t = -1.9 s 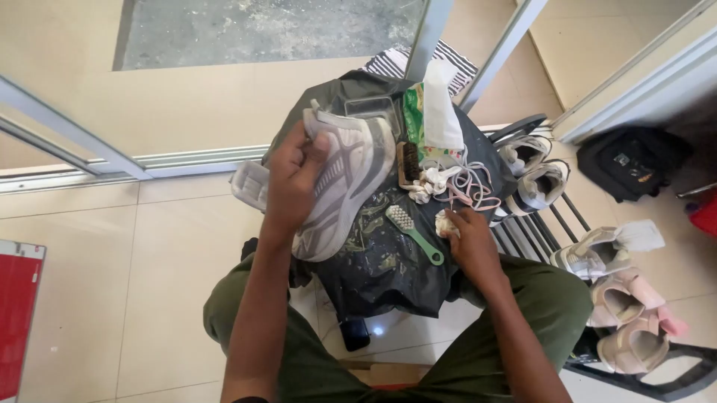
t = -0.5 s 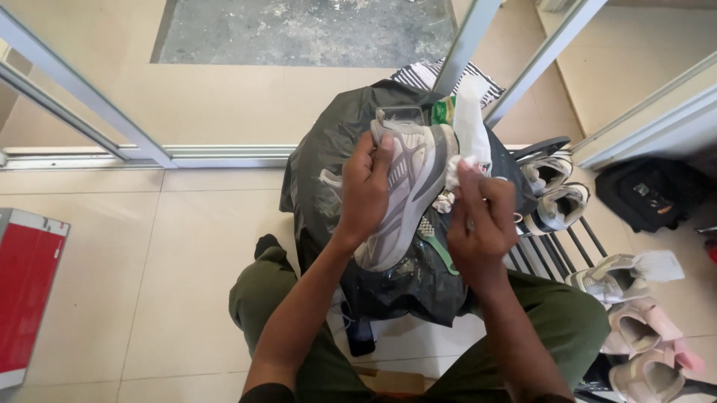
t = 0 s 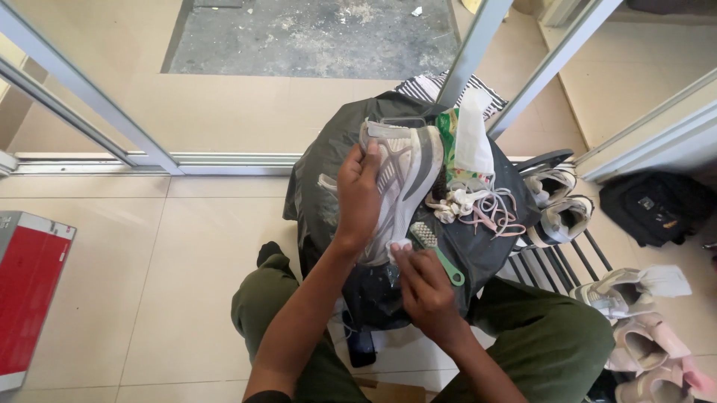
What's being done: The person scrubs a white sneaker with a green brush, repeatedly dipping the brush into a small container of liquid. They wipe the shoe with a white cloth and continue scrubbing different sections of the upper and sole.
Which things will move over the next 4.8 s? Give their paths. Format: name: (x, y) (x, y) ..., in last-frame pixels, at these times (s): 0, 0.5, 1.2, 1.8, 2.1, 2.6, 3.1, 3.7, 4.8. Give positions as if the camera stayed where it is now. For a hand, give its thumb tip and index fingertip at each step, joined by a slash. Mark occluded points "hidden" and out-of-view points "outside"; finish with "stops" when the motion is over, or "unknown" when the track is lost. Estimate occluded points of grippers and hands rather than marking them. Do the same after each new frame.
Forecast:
white and grey sneaker: (399, 185) (395, 189) (385, 178) (368, 171) (359, 171) (363, 168) (392, 183) (419, 208) (428, 199)
crumpled white wipe: (400, 247) (408, 208) (409, 198) (392, 266) (425, 262) (391, 254) (490, 218) (454, 221) (451, 223)
left hand: (377, 142)/(395, 145) (366, 150)/(381, 151) (348, 141)/(358, 130) (324, 136)/(336, 126) (315, 134)/(330, 130) (318, 135)/(330, 125) (370, 145)/(385, 149) (420, 180)/(407, 197) (424, 174)/(412, 199)
right hand: (397, 261)/(390, 245) (404, 224)/(396, 203) (415, 214)/(402, 192) (406, 274)/(389, 262) (429, 279)/(424, 254) (394, 268)/(380, 256) (491, 226)/(491, 206) (467, 240)/(455, 218) (439, 239)/(424, 236)

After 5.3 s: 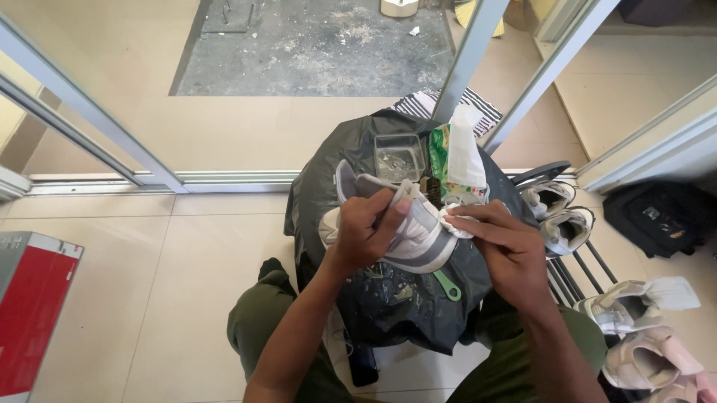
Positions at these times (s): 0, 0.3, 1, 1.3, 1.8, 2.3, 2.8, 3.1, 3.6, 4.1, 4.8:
white and grey sneaker: (409, 229) (395, 233) (382, 226) (366, 216) (358, 222) (379, 248) (382, 245) (396, 243) (384, 218) (384, 217) (367, 209)
green scrubbing brush: (445, 282) (445, 282) (445, 282) (445, 282) (445, 282) (445, 282) (445, 282) (445, 282) (428, 255) (454, 228) (458, 215)
crumpled white wipe: (455, 219) (448, 242) (440, 246) (421, 239) (444, 218) (447, 231) (484, 245) (475, 244) (460, 242) stops
left hand: (410, 199)/(389, 225) (373, 193)/(363, 222) (340, 176)/(347, 202) (313, 170)/(331, 193) (303, 178)/(322, 189) (367, 220)/(358, 237) (388, 217)/(364, 237) (400, 215)/(379, 234) (389, 184)/(385, 189) (378, 184)/(384, 182) (349, 176)/(360, 185)
right hand: (466, 224)/(449, 220) (456, 251)/(448, 243) (437, 273)/(434, 257) (422, 262)/(419, 242) (447, 232)/(445, 210) (452, 241)/(449, 227) (493, 247)/(484, 236) (439, 263)/(441, 254) (433, 275)/(439, 259) (463, 251)/(460, 240) (466, 233)/(471, 224)

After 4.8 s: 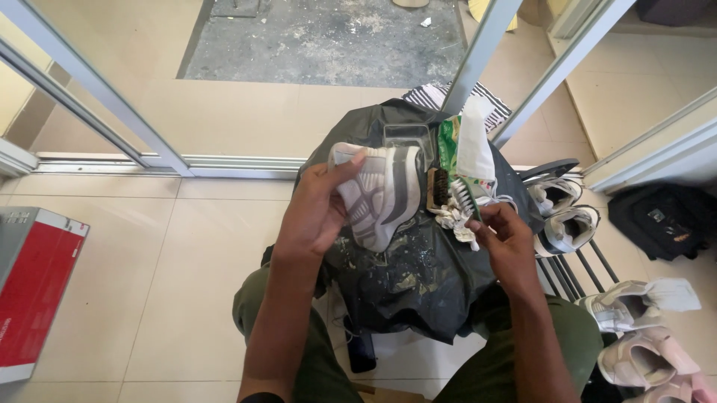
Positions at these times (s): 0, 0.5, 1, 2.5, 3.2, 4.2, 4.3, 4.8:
white and grey sneaker: (379, 193) (351, 205) (348, 202) (370, 195) (375, 199) (396, 212) (396, 211) (400, 203)
green scrubbing brush: (467, 204) (413, 139) (400, 144) (423, 205) (416, 223) (436, 222) (435, 226) (445, 221)
left hand: (362, 159)/(372, 168) (350, 159)/(343, 193) (352, 158)/(336, 198) (371, 149)/(359, 192) (380, 153)/(362, 197) (415, 177)/(379, 204) (418, 176)/(379, 202) (412, 170)/(377, 199)
right hand: (474, 223)/(478, 215) (425, 153)/(418, 144) (414, 158)/(410, 157) (456, 222)/(443, 220) (455, 245)/(442, 238) (469, 231)/(468, 242) (467, 239)/(468, 248) (463, 239)/(466, 245)

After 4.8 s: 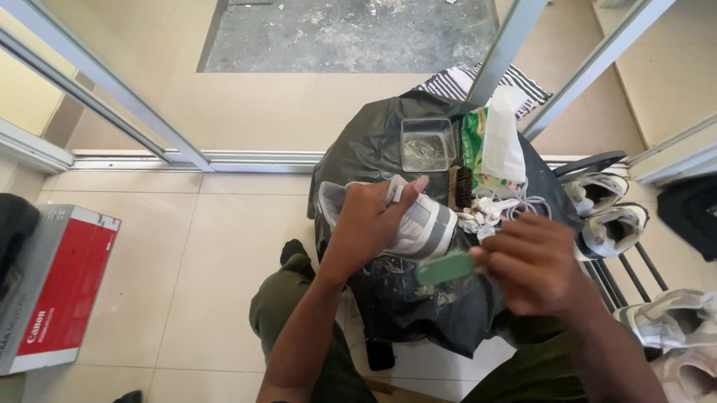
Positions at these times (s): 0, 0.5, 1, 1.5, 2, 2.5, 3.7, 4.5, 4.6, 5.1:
white and grey sneaker: (408, 222) (407, 221) (401, 212) (401, 213) (400, 215) (398, 214) (402, 214) (406, 204) (403, 201) (410, 184)
green scrubbing brush: (450, 268) (442, 269) (451, 251) (435, 264) (446, 254) (453, 244) (433, 259) (432, 247) (438, 237) (442, 219)
left hand: (422, 185)/(383, 217) (420, 181)/(379, 214) (403, 168)/(389, 212) (401, 168)/(370, 209) (400, 168)/(370, 210) (398, 167)/(369, 208) (400, 166)/(394, 205) (391, 165)/(393, 203) (386, 167)/(393, 203) (421, 187)/(405, 181)
right hand: (478, 265)/(482, 270) (478, 266)/(480, 276) (485, 259)/(483, 261) (463, 266)/(462, 266) (481, 261)/(480, 264) (477, 255)/(486, 258) (467, 277)/(459, 263) (458, 252)/(451, 252) (461, 246)/(460, 240) (451, 245)/(442, 225)

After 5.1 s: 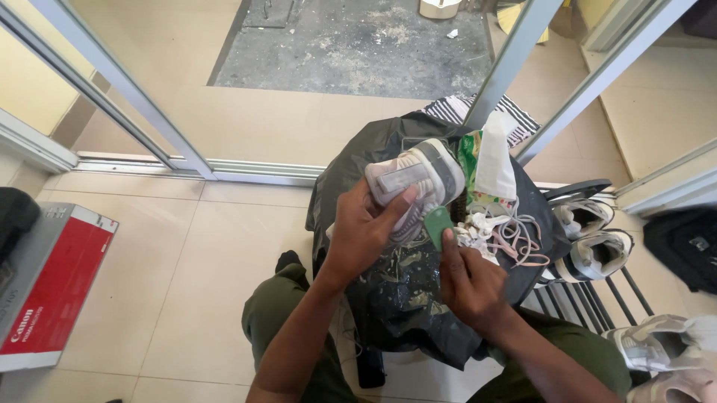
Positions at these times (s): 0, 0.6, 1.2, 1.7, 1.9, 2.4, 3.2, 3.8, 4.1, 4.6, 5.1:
white and grey sneaker: (412, 190) (411, 198) (405, 208) (399, 212) (389, 209) (386, 227) (366, 217) (379, 216) (375, 219) (382, 223) (377, 213)
green scrubbing brush: (440, 227) (449, 187) (444, 165) (445, 192) (443, 203) (439, 189) (421, 223) (422, 229) (423, 191) (416, 172) (410, 207)
left hand: (422, 192)/(408, 188) (409, 179)/(410, 203) (409, 188)/(413, 216) (391, 187)/(395, 215) (386, 183)/(391, 218) (382, 192)/(387, 225) (354, 173)/(361, 205) (364, 194)/(374, 214) (375, 196)/(377, 228) (387, 201)/(383, 229) (371, 187)/(376, 217)
right hand: (448, 252)/(440, 232) (449, 220)/(449, 192) (444, 204)/(447, 175) (440, 230)/(444, 202) (436, 241)/(441, 214) (432, 229)/(438, 202) (418, 256)/(419, 229) (421, 261)/(427, 242) (422, 233)/(424, 203) (418, 208)/(418, 180) (411, 243)/(412, 213)

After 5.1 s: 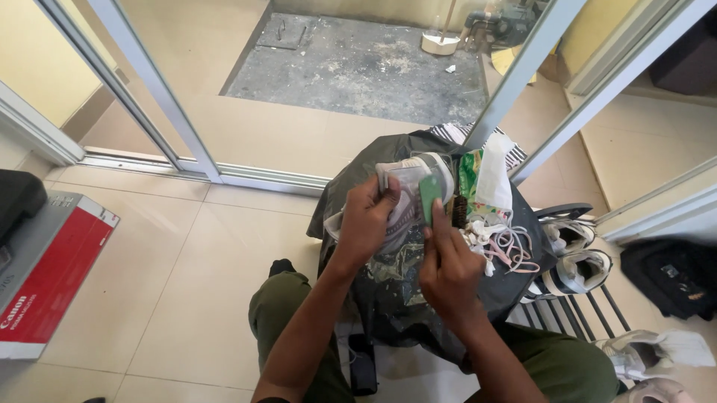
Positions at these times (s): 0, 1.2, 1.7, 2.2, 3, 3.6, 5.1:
white and grey sneaker: (403, 201) (403, 206) (396, 203) (393, 201) (398, 205) (402, 201) (427, 245)
green scrubbing brush: (430, 199) (431, 181) (427, 223) (421, 222) (440, 203) (445, 212) (494, 211)
left hand: (400, 178)/(401, 205) (405, 179)/(402, 208) (394, 171)/(399, 204) (378, 169)/(379, 198) (372, 165)/(385, 165) (387, 161)/(396, 173) (433, 221)/(388, 225)
right hand: (428, 231)/(432, 203) (432, 214)/(434, 186) (425, 255)/(428, 227) (420, 254)/(429, 228) (439, 230)/(443, 207) (440, 239)/(447, 215) (444, 263)/(449, 232)

